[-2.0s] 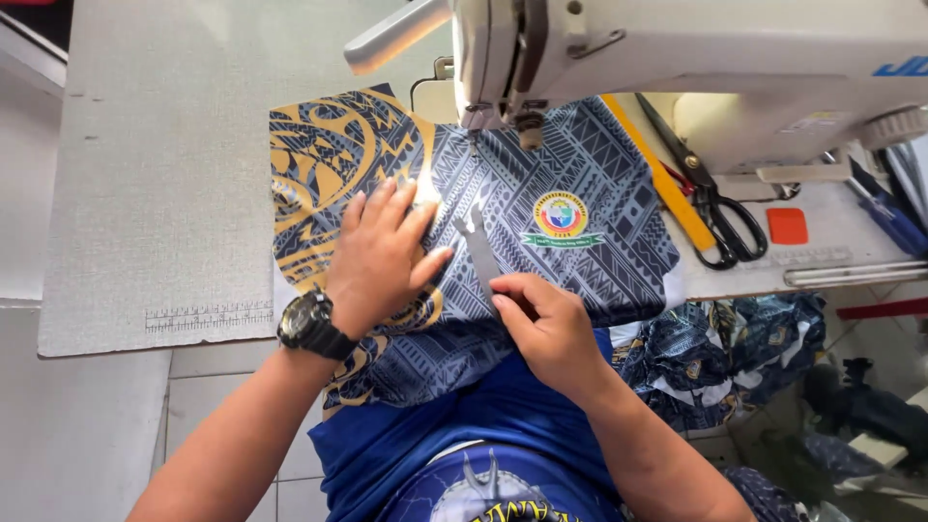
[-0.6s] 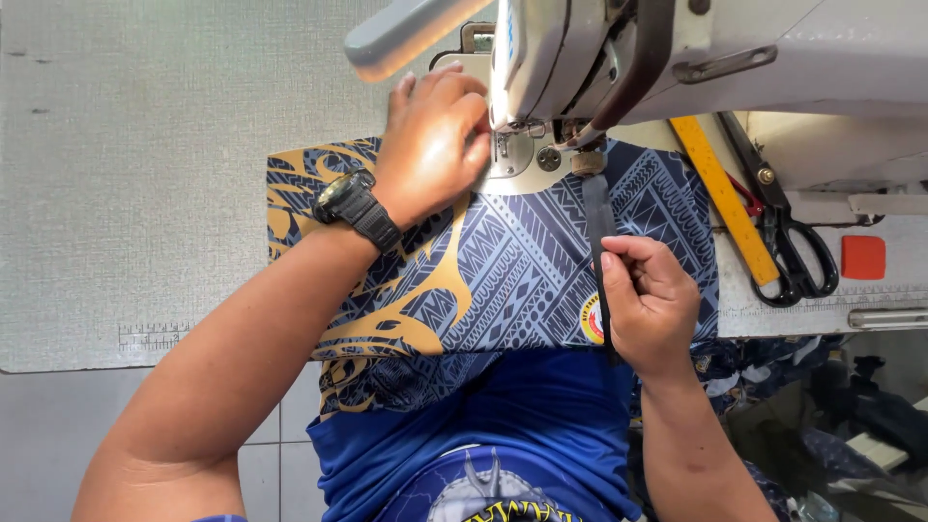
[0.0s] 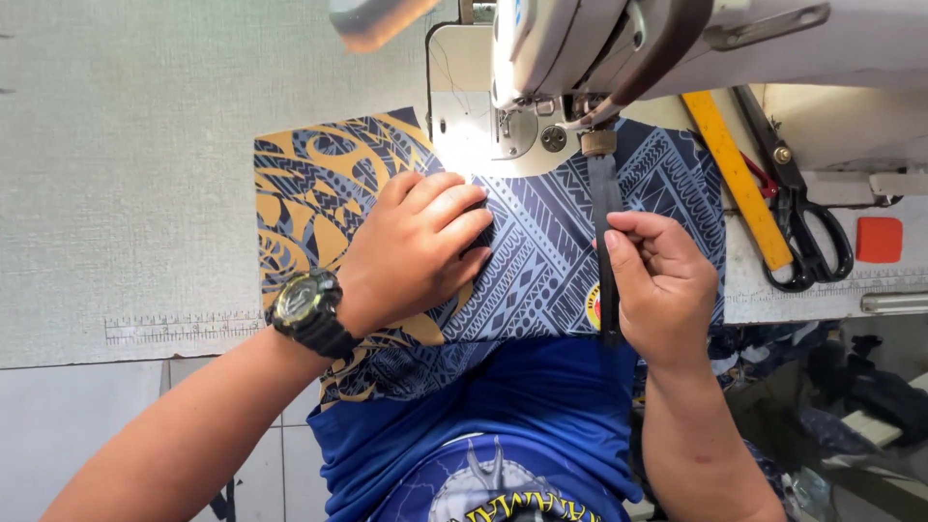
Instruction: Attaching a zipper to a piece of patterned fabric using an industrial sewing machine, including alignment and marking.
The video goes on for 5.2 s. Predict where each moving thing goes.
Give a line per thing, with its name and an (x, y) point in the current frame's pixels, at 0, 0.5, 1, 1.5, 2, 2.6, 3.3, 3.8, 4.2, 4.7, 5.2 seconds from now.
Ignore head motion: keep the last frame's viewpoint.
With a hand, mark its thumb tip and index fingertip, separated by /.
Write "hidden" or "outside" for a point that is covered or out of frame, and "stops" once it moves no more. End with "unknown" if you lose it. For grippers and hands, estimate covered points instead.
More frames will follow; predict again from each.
dark gray zipper: (608, 241) (504, 271) (509, 266) (509, 272) (505, 270) (522, 283) stops
left hand: (488, 247)/(485, 222) (484, 239)/(491, 204) (479, 243)/(504, 206) (481, 240)/(501, 208) (483, 247)/(495, 211) (518, 305)/(516, 209) (530, 312)/(518, 207) stops
right hand: (613, 236)/(612, 217) (513, 275)/(509, 252) (518, 264)/(512, 243) (532, 347)/(536, 331) (521, 360)/(522, 354) (531, 256)/(539, 215) (522, 249)/(535, 217) stops

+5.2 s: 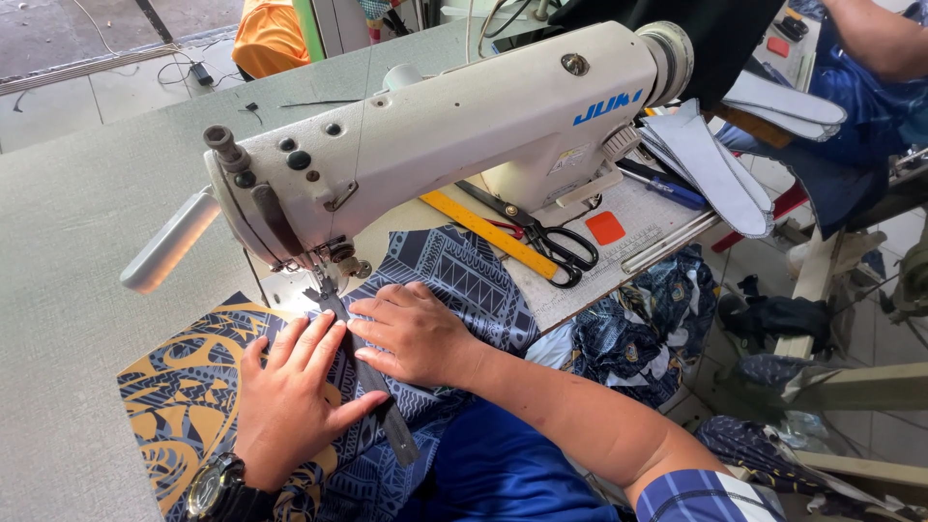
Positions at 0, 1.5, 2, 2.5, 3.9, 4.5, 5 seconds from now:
dark gray zipper: (368, 374) (368, 373) (367, 373) (367, 373) (366, 374) (353, 369) (349, 365)
right hand: (357, 352)/(351, 327) (358, 352)/(352, 327) (358, 352)/(352, 326) (358, 353)/(352, 327) (531, 397)/(514, 394) (501, 361)/(499, 350) (343, 338)/(328, 312)

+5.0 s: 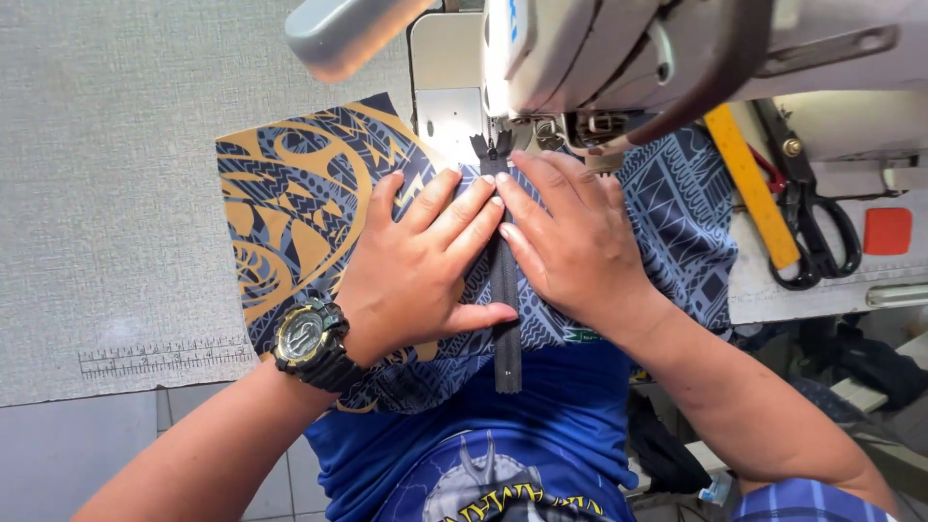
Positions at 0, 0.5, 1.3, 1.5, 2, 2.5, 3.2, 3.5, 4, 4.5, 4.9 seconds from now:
blue and gold patterned fabric panel: (478, 264) (476, 259) (472, 238) (473, 236) (474, 238) (467, 234) (475, 276) (473, 260) (474, 240) stops
dark gray zipper: (503, 264) (500, 252) (499, 226) (500, 224) (501, 224) (495, 212) (497, 274) (500, 256) (501, 232) stops
left hand: (519, 317)/(497, 201) (518, 308)/(492, 193) (519, 277)/(492, 162) (521, 275)/(493, 158) (521, 276)/(492, 160) (513, 259)/(479, 143) (517, 326)/(486, 216) (518, 306)/(492, 192) (521, 283)/(492, 166) (523, 276)/(492, 159) (524, 272)/(495, 158)
right hand: (507, 224)/(502, 181) (505, 209)/(505, 154) (505, 181)/(504, 110) (503, 176)/(499, 107) (504, 177)/(507, 113) (509, 194)/(525, 132) (503, 203)/(494, 178) (514, 187)/(500, 153) (514, 160)/(507, 123) (514, 153)/(507, 113) (515, 151)/(506, 108)

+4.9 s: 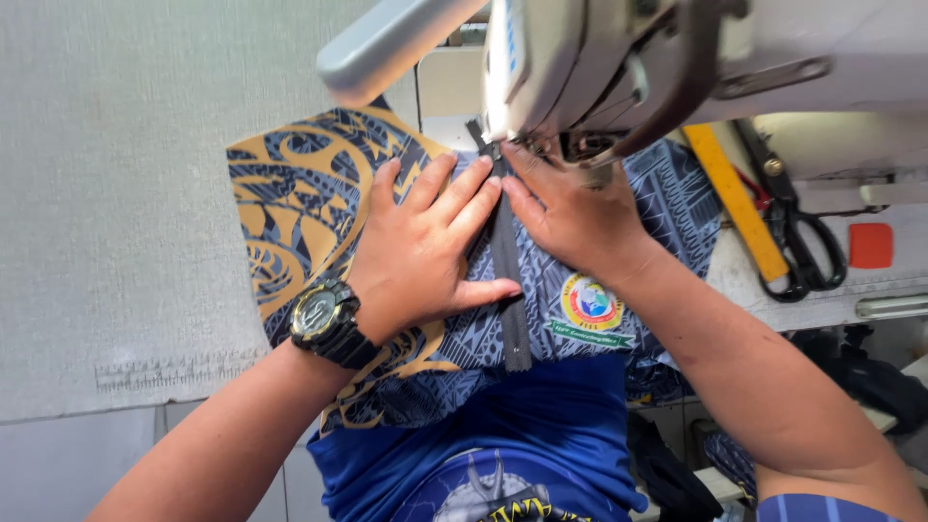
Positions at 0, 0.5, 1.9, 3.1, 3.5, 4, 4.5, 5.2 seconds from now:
left hand: (523, 289)/(494, 183) (520, 291)/(492, 183) (513, 289)/(499, 190) (520, 294)/(513, 185) stops
right hand: (513, 177)/(503, 137) (516, 180)/(501, 159) (520, 191)/(517, 170) (522, 190)/(524, 177) (521, 189)/(522, 174) (521, 189)/(522, 174) (521, 189)/(523, 173) (529, 188)/(529, 182)

